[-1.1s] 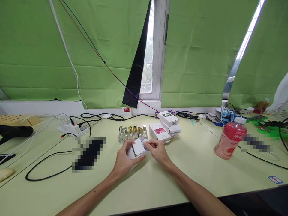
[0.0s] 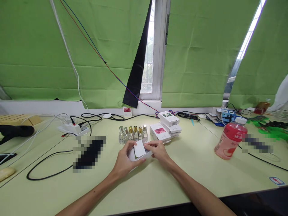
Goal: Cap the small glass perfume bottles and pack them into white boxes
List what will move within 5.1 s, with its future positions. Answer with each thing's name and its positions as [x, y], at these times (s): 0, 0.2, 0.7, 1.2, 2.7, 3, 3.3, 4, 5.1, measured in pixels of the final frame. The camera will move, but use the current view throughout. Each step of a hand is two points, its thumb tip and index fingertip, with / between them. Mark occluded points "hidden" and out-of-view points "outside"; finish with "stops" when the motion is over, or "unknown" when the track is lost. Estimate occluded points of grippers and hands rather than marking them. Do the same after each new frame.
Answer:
silver-capped glass perfume bottle: [146, 149] [146, 148] [145, 148] hidden [140, 145] [141, 144] [140, 143] [140, 143] hidden
left hand: [144, 158]/[136, 147] [144, 157]/[136, 146] [143, 157]/[136, 146] [143, 156]/[136, 146] [141, 154]/[130, 144] [143, 154]/[130, 147] [143, 152]/[130, 147] [138, 145]/[135, 140] [140, 149]/[135, 138]
right hand: [144, 145]/[144, 149] [144, 145]/[143, 150] [143, 143]/[144, 152] [144, 140]/[144, 150] [149, 138]/[142, 137] [149, 140]/[142, 137] [149, 139]/[143, 136] [148, 139]/[144, 136] [146, 140]/[140, 142]

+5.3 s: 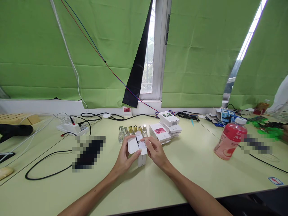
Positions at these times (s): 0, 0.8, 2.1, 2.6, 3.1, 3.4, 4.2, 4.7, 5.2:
left hand: [140, 149]/[135, 138] [138, 145]/[139, 139] [137, 145]/[138, 139] [138, 147]/[136, 137] [141, 149]/[136, 137] [141, 148]/[136, 137] [139, 147]/[136, 135] [136, 144]/[135, 133] [135, 143]/[135, 135]
right hand: [146, 140]/[140, 142] [146, 141]/[140, 144] [145, 141]/[142, 150] [146, 140]/[143, 144] [147, 138]/[144, 132] [146, 138]/[143, 131] [148, 137]/[143, 136] stops

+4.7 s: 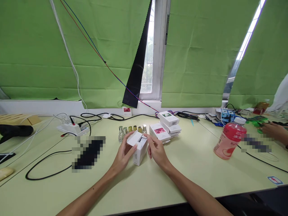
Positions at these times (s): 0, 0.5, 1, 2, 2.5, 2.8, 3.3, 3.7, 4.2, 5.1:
left hand: [136, 144]/[134, 133] [134, 143]/[134, 135] [134, 143]/[137, 136] [133, 143]/[139, 140] [134, 142]/[140, 139] [134, 143]/[139, 140] [132, 143]/[138, 140] [137, 145]/[140, 140] stops
right hand: [148, 136]/[142, 136] [146, 138]/[142, 136] [146, 138]/[143, 139] [152, 134]/[148, 142] [148, 136]/[147, 140] [148, 136]/[147, 140] [148, 136]/[147, 140] [148, 136]/[147, 140] [148, 137]/[150, 138] [147, 138]/[145, 137]

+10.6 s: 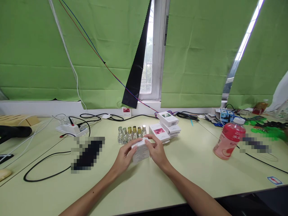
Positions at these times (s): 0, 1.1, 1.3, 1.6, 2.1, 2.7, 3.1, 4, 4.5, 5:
white box with green picture: [140, 150] [143, 152] [145, 152] [145, 152] [145, 150] [144, 147] [142, 148] [141, 151] [118, 155] [109, 138]
left hand: [138, 146]/[143, 140] [144, 157]/[146, 143] [145, 159]/[146, 142] [146, 159]/[146, 142] [146, 159]/[142, 137] [146, 160]/[138, 135] [143, 156]/[137, 136] [141, 157]/[141, 142] [119, 158]/[115, 146] [110, 139]/[107, 132]
right hand: [146, 140]/[144, 138] [150, 136]/[145, 136] [150, 136]/[144, 136] [149, 137]/[144, 136] [140, 147]/[142, 134] [141, 149]/[141, 135] [140, 148]/[141, 137] [144, 142]/[144, 136] [147, 139]/[144, 137] [147, 139]/[143, 138]

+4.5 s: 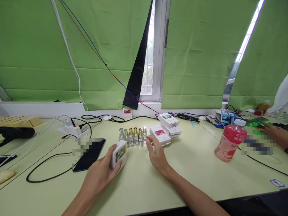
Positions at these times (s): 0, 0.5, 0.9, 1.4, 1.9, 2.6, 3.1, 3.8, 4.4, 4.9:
white box with green picture: [119, 156] [110, 139] [121, 126] [130, 124] stops
small glass perfume bottle: [121, 135] [121, 135] [121, 135] [121, 135] [121, 135] [121, 135] [122, 137] [121, 138] [120, 141] [118, 142]
left hand: [120, 159]/[116, 147] [111, 140]/[108, 133] [122, 126]/[122, 120] [130, 124]/[130, 119] [128, 120]/[129, 118] [115, 131]/[117, 134] [122, 134]/[121, 133] [123, 139]/[118, 133] [122, 143]/[120, 140] [121, 144]/[118, 142]
right hand: [148, 141]/[145, 138] [147, 141]/[144, 139] [148, 141]/[144, 140] [148, 141]/[143, 141] [147, 141]/[143, 142] [156, 138]/[153, 134] [155, 140]/[155, 132] stops

